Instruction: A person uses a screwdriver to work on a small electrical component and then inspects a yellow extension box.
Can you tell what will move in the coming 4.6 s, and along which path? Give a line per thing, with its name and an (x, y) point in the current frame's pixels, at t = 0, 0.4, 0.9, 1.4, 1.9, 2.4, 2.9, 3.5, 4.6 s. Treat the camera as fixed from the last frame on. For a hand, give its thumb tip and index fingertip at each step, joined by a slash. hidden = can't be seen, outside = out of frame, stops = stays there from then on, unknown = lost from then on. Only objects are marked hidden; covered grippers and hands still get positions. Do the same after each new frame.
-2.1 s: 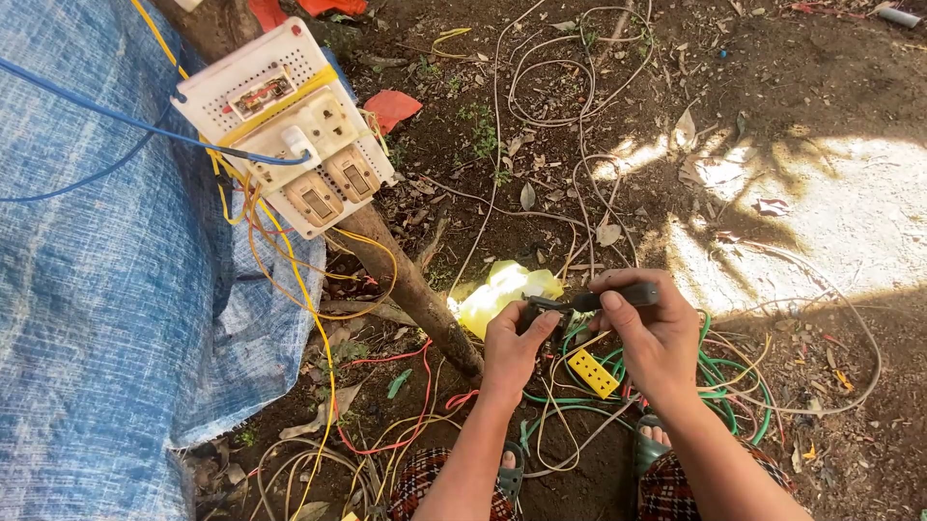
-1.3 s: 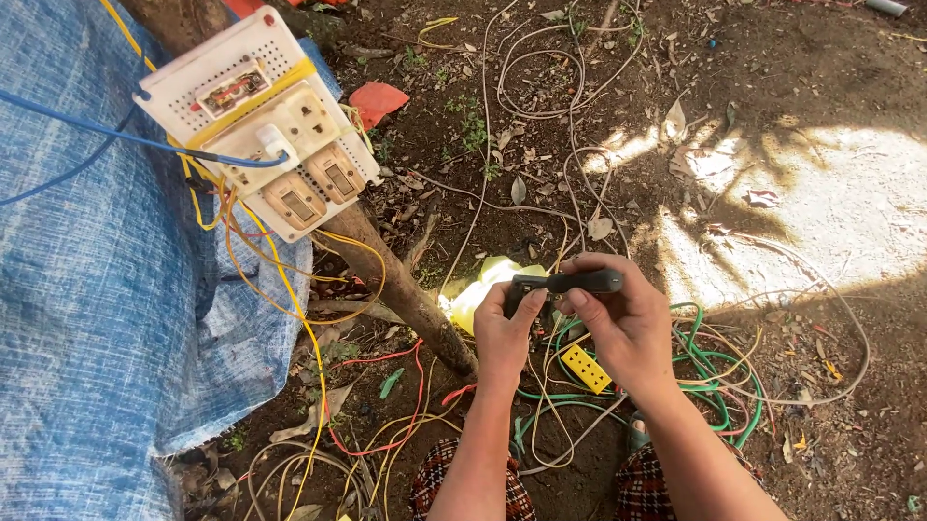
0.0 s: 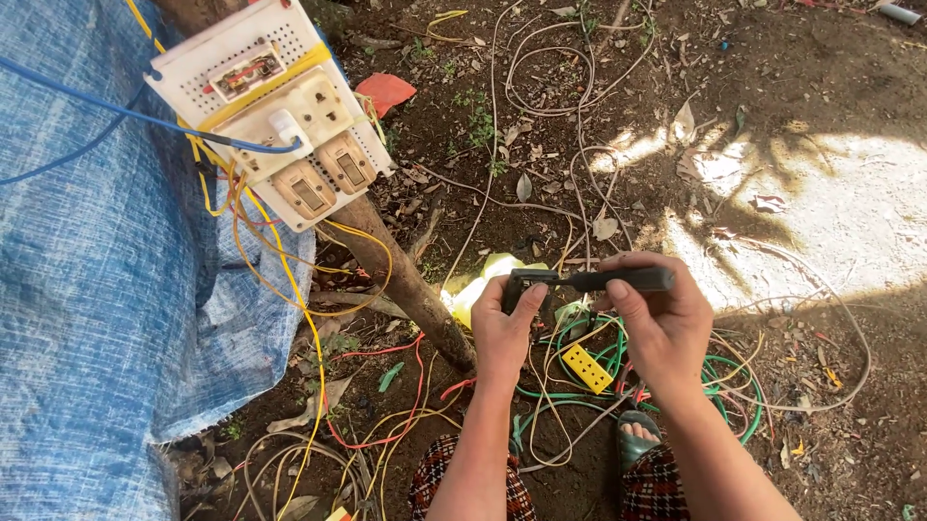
left hand: (541, 283)/(532, 285) (544, 286)/(530, 284) (542, 283)/(528, 284) (550, 288)/(531, 289) (551, 288)/(531, 288) (550, 287)/(533, 289) (549, 286)/(532, 288) (555, 291)/(537, 291) (564, 295)/(545, 297)
right hand: (612, 279)/(616, 259) (628, 275)/(633, 258) (599, 291)/(604, 263) (596, 291)/(602, 266) (588, 290)/(595, 270) (586, 294)/(593, 275) (587, 292)/(590, 268) (591, 293)/(597, 275) (589, 295)/(591, 278)

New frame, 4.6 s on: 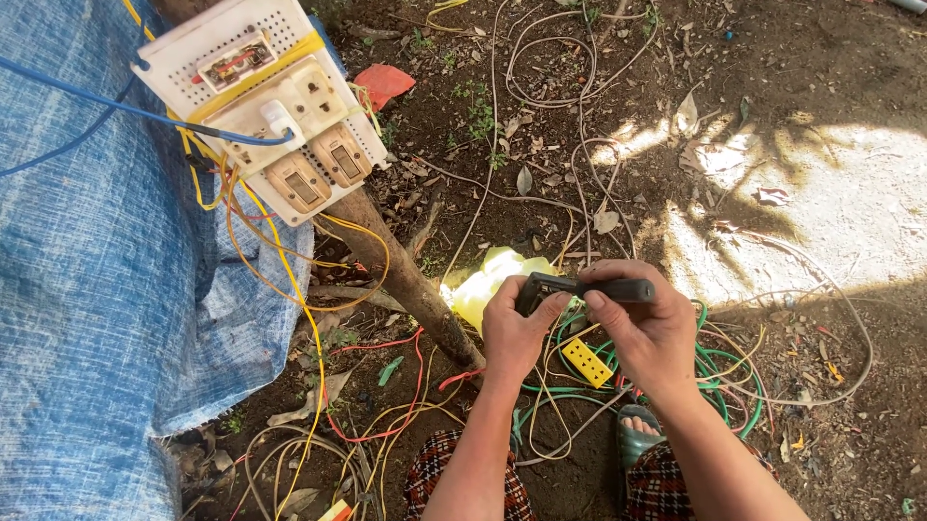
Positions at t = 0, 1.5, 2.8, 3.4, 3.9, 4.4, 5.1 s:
black-handled screwdriver: (613, 291) (603, 290) (598, 293) (589, 295) (541, 320) (574, 302) (572, 303)
small black electrical component: (539, 289) (552, 298) (555, 303) (556, 307) (558, 313) (560, 320) (559, 321)
left hand: (564, 291)/(545, 293) (580, 299)/(556, 297) (584, 301)/(563, 303) (581, 301)/(565, 306) (575, 318)/(571, 313) stops
right hand: (589, 292)/(591, 275) (580, 300)/(585, 279) (579, 302)/(586, 283) (574, 307)/(579, 287) (543, 328)/(539, 303) (564, 308)/(569, 287) (562, 309)/(567, 288)

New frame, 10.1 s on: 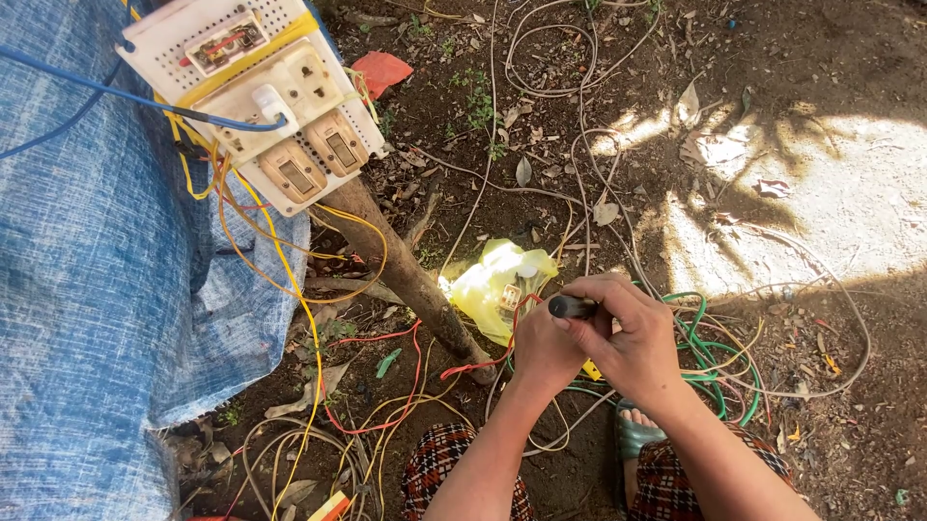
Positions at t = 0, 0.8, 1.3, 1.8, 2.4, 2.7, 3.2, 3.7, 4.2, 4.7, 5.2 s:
black-handled screwdriver: (569, 307) (563, 310) (562, 311) (561, 312) (559, 312) (558, 314) (558, 314) (541, 329) (618, 294) (611, 299) (615, 303)
left hand: (587, 320)/(580, 323) (532, 322)/(527, 325) (519, 330)/(515, 333) (517, 339)/(512, 344) (517, 341)/(512, 345) (517, 341)/(512, 347) (523, 343)/(517, 349) (592, 314)/(583, 322) (596, 305)/(581, 309) stops
right hand: (561, 315)/(568, 290) (559, 316)/(563, 293) (558, 319)/(562, 295) (558, 319)/(562, 297) (557, 319)/(559, 294) (555, 318)/(559, 296) (554, 319)/(557, 297) (542, 338)/(541, 312) (598, 299)/(606, 280) (588, 302)/(598, 284) (594, 305)/(606, 290)

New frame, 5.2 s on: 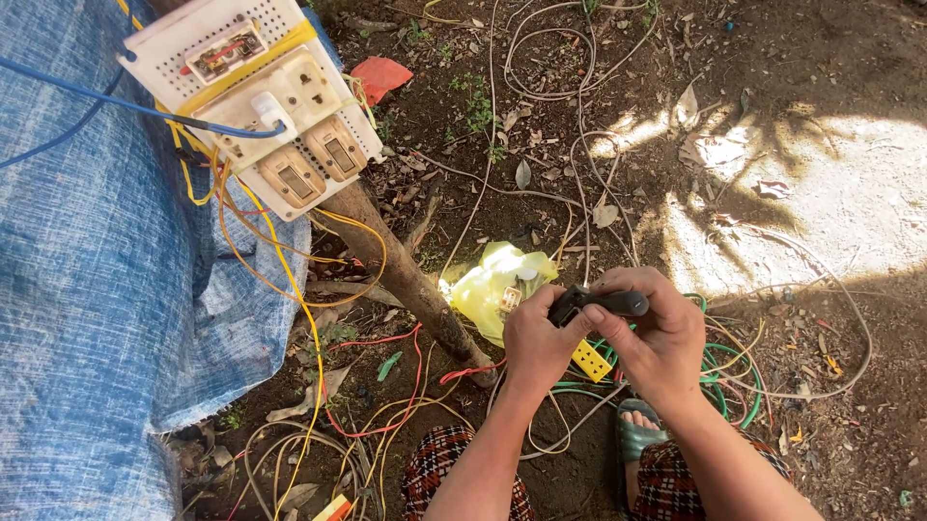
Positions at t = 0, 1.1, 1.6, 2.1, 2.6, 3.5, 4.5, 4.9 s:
black-handled screwdriver: (614, 302) (616, 301) (640, 292) (639, 293) (640, 295) (635, 298) (624, 305) (617, 306)
right hand: (594, 305)/(605, 290) (593, 309)/(606, 285) (620, 292)/(634, 277) (621, 294)/(633, 279) (620, 297)/(632, 280) (611, 301)/(621, 285) (600, 305)/(612, 290) (592, 304)/(604, 289)

